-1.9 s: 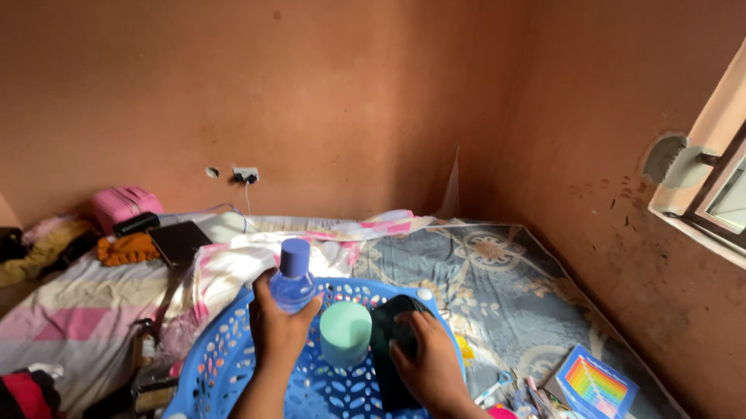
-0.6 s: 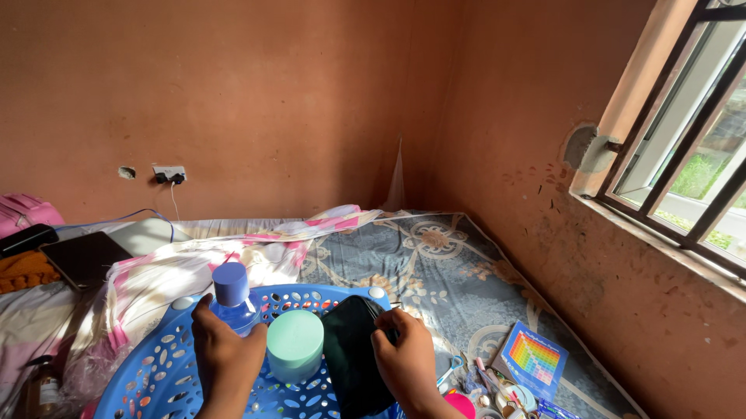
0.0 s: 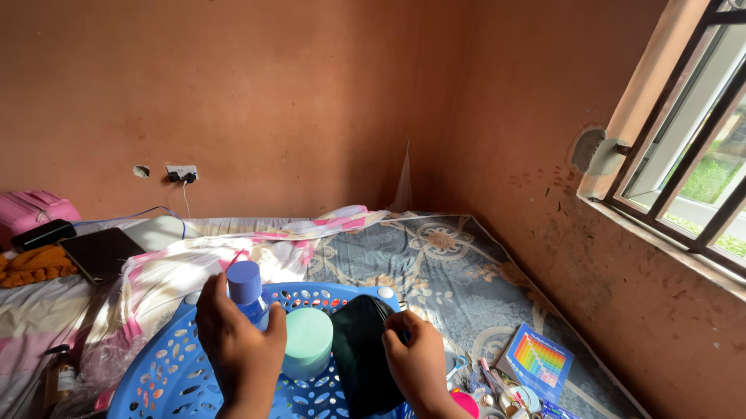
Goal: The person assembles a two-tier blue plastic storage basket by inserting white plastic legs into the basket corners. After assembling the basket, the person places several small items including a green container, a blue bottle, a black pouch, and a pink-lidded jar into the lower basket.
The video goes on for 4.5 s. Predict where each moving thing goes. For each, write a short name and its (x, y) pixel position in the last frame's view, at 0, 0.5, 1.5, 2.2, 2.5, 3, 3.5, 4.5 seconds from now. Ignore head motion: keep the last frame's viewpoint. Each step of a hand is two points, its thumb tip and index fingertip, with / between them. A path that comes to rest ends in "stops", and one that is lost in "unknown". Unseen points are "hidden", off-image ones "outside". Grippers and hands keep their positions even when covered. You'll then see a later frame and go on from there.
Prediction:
bunch of small cosmetics with pink-capped bottle: hidden hidden (514, 364) (501, 361) (497, 365) (527, 318) (541, 289) (258, 371)
left hand: (274, 305)/(221, 273) (443, 298)/(443, 277) (459, 313)/(451, 308) (464, 312)/(455, 306) (467, 312)/(459, 306) (486, 309)/(465, 305) (532, 341)/(527, 358) outside
right hand: (390, 332)/(390, 328) (457, 337)/(451, 332) outside outside/(485, 403) outside/(484, 414) (524, 378)/(522, 375) (518, 351)/(513, 348) (284, 416)/(268, 412)

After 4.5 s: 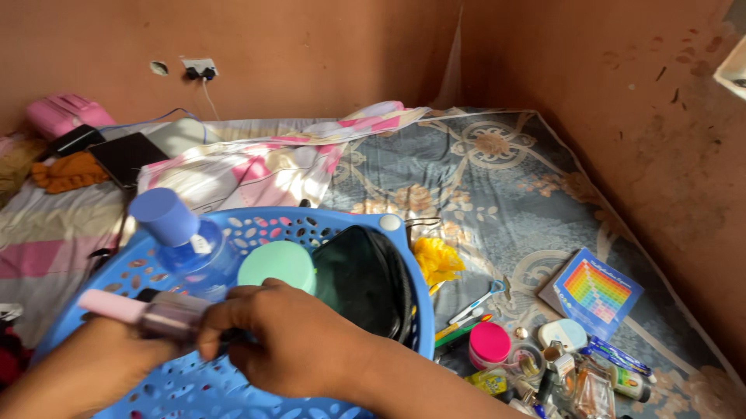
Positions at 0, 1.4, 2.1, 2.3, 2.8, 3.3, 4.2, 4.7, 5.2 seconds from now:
bunch of small cosmetics with pink-capped bottle: (173, 315) hidden hidden hidden hidden hidden (339, 310) hidden hidden
pink-lidded jar: (490, 345) (490, 345) (491, 351) (486, 361) (502, 375) (505, 354) (603, 246) (172, 263) (214, 289)
bunch of clear glass perfume bottles: (559, 372) (559, 372) (555, 390) (561, 389) (540, 381) (530, 381) (642, 331) (305, 337) (281, 360)
left hand: (185, 346)/(189, 328) (500, 322)/(469, 324) (510, 357)/(460, 346) (504, 371)/(452, 357) (515, 385)/(484, 358) (515, 350)/(490, 349) (602, 254)/(567, 227) (194, 255)/(185, 213) (219, 290)/(188, 288)
right hand: (233, 360)/(210, 356) (580, 359)/(572, 372) (556, 371)/(540, 377) (561, 366)/(540, 372) (542, 360)/(527, 359) (547, 356)/(518, 371) (657, 275)/(605, 259) (350, 261)/(306, 236) (279, 293)/(302, 269)

